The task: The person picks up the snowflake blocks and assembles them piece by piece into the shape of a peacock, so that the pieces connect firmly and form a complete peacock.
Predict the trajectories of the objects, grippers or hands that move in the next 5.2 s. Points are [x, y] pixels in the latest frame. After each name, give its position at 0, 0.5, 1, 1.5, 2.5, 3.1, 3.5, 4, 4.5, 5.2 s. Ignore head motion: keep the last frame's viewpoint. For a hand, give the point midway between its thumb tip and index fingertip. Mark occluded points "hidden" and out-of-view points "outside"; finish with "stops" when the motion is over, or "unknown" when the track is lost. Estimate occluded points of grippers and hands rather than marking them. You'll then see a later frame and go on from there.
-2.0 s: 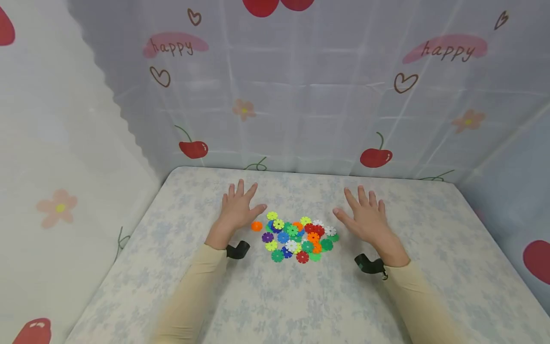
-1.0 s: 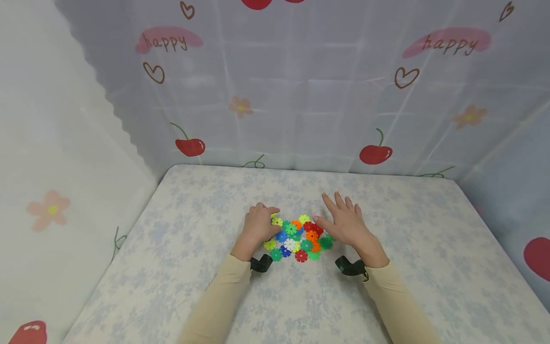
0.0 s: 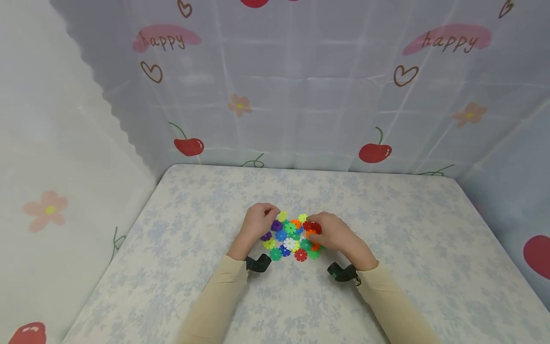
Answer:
yellow snowflake block: [282, 216] [293, 239] [293, 239] [294, 238] [289, 212] [291, 205] [292, 207] [284, 199] [296, 206] [291, 200]
orange snowflake block: [311, 234] [310, 234] [309, 233] [308, 233] [312, 235] [300, 206] [301, 207] [294, 200] [301, 213] [298, 206]
red snowflake block: [308, 226] [308, 226] [308, 226] [308, 226] [308, 226] [308, 226] [308, 226] [309, 228] [310, 205] [301, 199]
left hand: [282, 213] [287, 224] [296, 238] [296, 238] [291, 212] [290, 205] [292, 207] [288, 202] [298, 208] [296, 204]
right hand: [309, 230] [310, 234] [310, 235] [310, 235] [314, 238] [303, 211] [301, 212] [310, 228] [313, 210] [307, 203]

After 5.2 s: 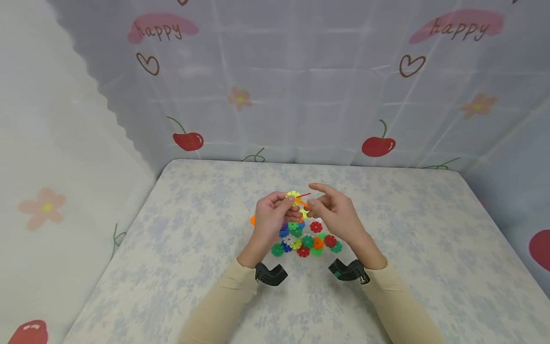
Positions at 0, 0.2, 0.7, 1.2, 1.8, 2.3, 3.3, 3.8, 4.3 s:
yellow snowflake block: [293, 196] [291, 195] [286, 190] [293, 199] [297, 204] [291, 197] [302, 211] [297, 211] [286, 199]
orange snowflake block: [301, 202] [299, 201] [291, 199] [290, 209] [295, 216] [288, 211] [292, 217] [286, 215] [281, 212]
red snowflake block: [304, 195] [302, 194] [297, 194] [298, 209] [303, 214] [294, 208] [298, 220] [293, 214] [288, 209]
red snowflake block: [315, 226] [315, 226] [316, 226] [315, 211] [306, 206] [300, 200] [308, 220] [300, 220] [295, 203]
white snowflake block: [331, 225] [331, 225] [331, 225] [331, 225] [331, 225] [331, 225] [313, 208] [304, 209] [292, 193]
left hand: [298, 199] [295, 198] [289, 196] [293, 201] [296, 208] [292, 199] [302, 210] [295, 211] [291, 195]
right hand: [310, 198] [308, 208] [315, 223] [320, 219] [306, 212] [332, 228] [316, 213] [305, 213] [326, 199]

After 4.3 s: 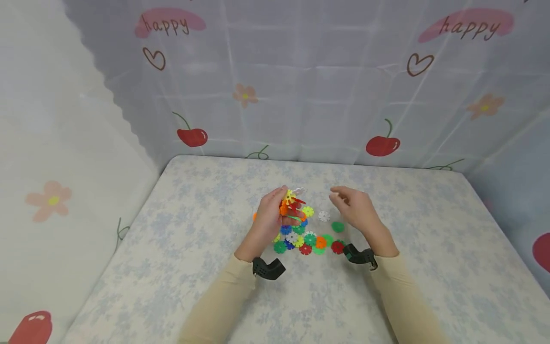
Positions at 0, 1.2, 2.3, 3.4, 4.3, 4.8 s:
yellow snowflake block: [290, 197] [304, 209] [298, 200] [279, 187] [275, 188] [290, 192]
orange snowflake block: [284, 209] hidden hidden [289, 192] [287, 190] [301, 198]
red snowflake block: [292, 206] hidden [290, 213] [290, 184] [287, 181] [301, 190]
red snowflake block: [299, 201] [299, 220] [300, 213] [284, 178] [278, 176] [292, 183]
white snowflake block: [297, 190] [311, 218] [308, 205] [275, 180] [270, 179] [284, 184]
white snowflake block: [324, 216] [315, 206] [305, 194] [270, 185] [265, 186] [279, 191]
dark green snowflake block: [338, 226] [338, 226] hidden [336, 227] [333, 223] [316, 202]
left hand: [295, 192] [301, 208] [297, 200] [281, 191] [279, 188] [289, 186]
right hand: [329, 197] [319, 212] [318, 210] [335, 228] [334, 226] [317, 208]

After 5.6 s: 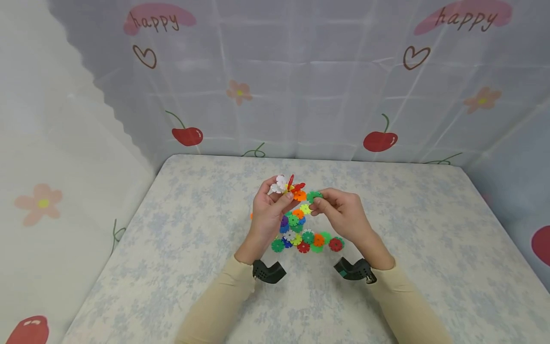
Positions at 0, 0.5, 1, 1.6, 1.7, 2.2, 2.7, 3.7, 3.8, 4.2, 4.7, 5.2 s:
yellow snowflake block: [287, 188] [301, 194] [281, 182] [286, 189] [286, 189] [287, 187] [287, 188] [290, 189] [289, 187] [272, 185] [269, 185] [283, 192]
orange snowflake block: [300, 195] [295, 196] [290, 196] [298, 196] [299, 196] [298, 197] [299, 199] [301, 193] [299, 193] [280, 195] [280, 198] hidden
red snowflake block: [298, 187] [308, 206] [291, 190] [298, 186] [299, 186] [299, 188] [299, 189] [302, 183] [300, 182] [284, 188] [283, 189] [299, 197]
red snowflake block: [290, 181] [311, 203] [288, 181] [290, 180] [290, 181] [291, 181] [293, 181] [293, 178] [292, 177] [278, 180] [277, 181] [294, 188]
white snowflake block: [282, 182] [303, 198] [278, 177] [279, 184] [279, 184] [281, 181] [281, 182] [283, 180] [281, 179] [268, 177] [267, 176] [284, 182]
white snowflake block: [276, 188] [299, 189] [272, 178] [274, 190] [275, 190] [275, 186] [275, 186] [279, 188] [277, 188] [262, 181] [260, 181] [275, 184]
dark green snowflake block: [315, 197] [309, 202] [304, 207] [313, 199] [313, 199] [312, 197] [310, 198] [314, 195] [312, 196] [289, 202] [289, 202] [302, 209]
light green snowflake block: [293, 220] [293, 220] [293, 220] [293, 220] [293, 220] [293, 220] [293, 220] [293, 220] [293, 220] [293, 220] [293, 220] [318, 195]
left hand: [291, 185] [298, 190] [284, 182] [291, 188] [293, 187] [291, 183] [294, 188] [296, 196] [295, 194] [280, 186] [280, 184] [297, 191]
right hand: [315, 203] [304, 206] [306, 213] [311, 203] [311, 204] [313, 201] [310, 203] [313, 200] [312, 202] [307, 205] [296, 224] [322, 200]

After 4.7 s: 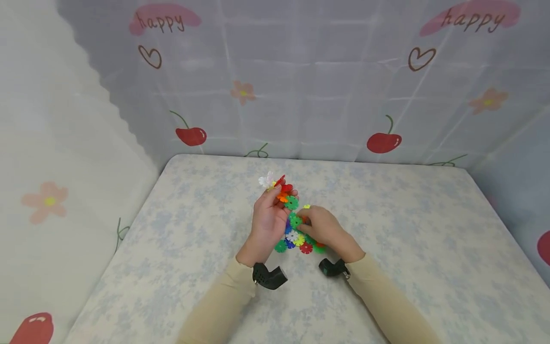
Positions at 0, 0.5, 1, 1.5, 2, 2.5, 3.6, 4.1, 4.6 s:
yellow snowflake block: [272, 185] [287, 193] [289, 197] [284, 191] [275, 186] [282, 191] [293, 201] stops
red snowflake block: [286, 189] [303, 198] [305, 201] [298, 195] [286, 193] [294, 201] hidden hidden [288, 202]
red snowflake block: [280, 182] [298, 189] [301, 194] [294, 185] [283, 182] [295, 189] [309, 203] [309, 201] [289, 194]
white snowflake block: [271, 177] [288, 182] [291, 187] [286, 179] [288, 180] [289, 180] [305, 196] [304, 195] [280, 183]
white snowflake block: [264, 182] [279, 184] [281, 190] [276, 183] [268, 181] [279, 179] [295, 189] [294, 191] [272, 183]
dark green snowflake block: [292, 203] [305, 210] [309, 213] [299, 206] [291, 205] [289, 212] hidden hidden [289, 215]
light green snowflake block: [296, 221] [322, 196] [319, 202] [309, 194] [298, 192] [304, 202] [313, 216] [314, 215] [299, 205]
orange snowflake block: [303, 217] [303, 217] [303, 217] [303, 217] [305, 218] [319, 198] [323, 200] [321, 199] [299, 188]
left hand: [283, 185] [300, 192] [304, 200] [298, 193] [286, 186] [298, 190] [309, 206] [308, 205] [289, 186]
right hand: [298, 225] [325, 201] [319, 207] [311, 200] [305, 226] [321, 204] stops

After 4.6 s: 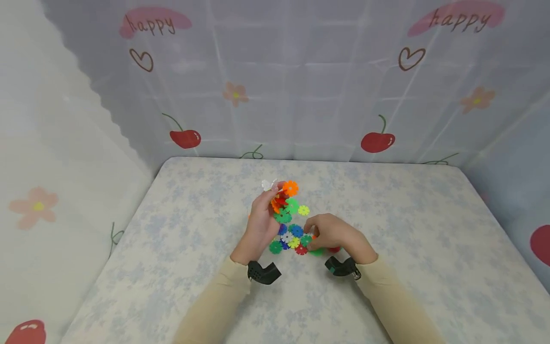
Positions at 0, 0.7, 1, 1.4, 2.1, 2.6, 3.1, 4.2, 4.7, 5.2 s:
yellow snowflake block: [283, 202] [279, 202] [282, 204] [287, 212] [272, 195] [278, 198] [288, 209] [290, 217] [290, 221] [285, 198]
red snowflake block: [282, 195] [298, 204] [295, 204] [292, 203] [286, 201] [295, 204] hidden hidden hidden [301, 200]
white snowflake block: [273, 184] [292, 196] [296, 199] [299, 207] [283, 189] [291, 192] hidden [303, 216] [303, 222] [297, 192]
white snowflake block: [266, 184] [285, 190] [290, 194] [297, 202] [280, 183] [286, 188] [299, 205] [301, 212] [301, 217] [291, 191]
light green snowflake block: [291, 205] [293, 215] [292, 219] [288, 217] [282, 214] [286, 214] hidden hidden hidden [299, 212]
orange snowflake block: [290, 188] [302, 202] [305, 208] [307, 218] [292, 201] [300, 203] hidden [299, 230] [295, 236] [307, 197]
dark green snowflake block: hidden [312, 209] [320, 199] [310, 206] [294, 186] [301, 190] [309, 208] [311, 220] [311, 226] [304, 184]
blue snowflake block: [297, 230] [297, 230] [297, 230] [297, 230] [297, 230] [299, 232] [322, 195] [310, 207] [308, 215] [289, 179]
left hand: [282, 186] [296, 199] [303, 205] [305, 216] [289, 192] [291, 193] [303, 207] [307, 217] [304, 227] [296, 197]

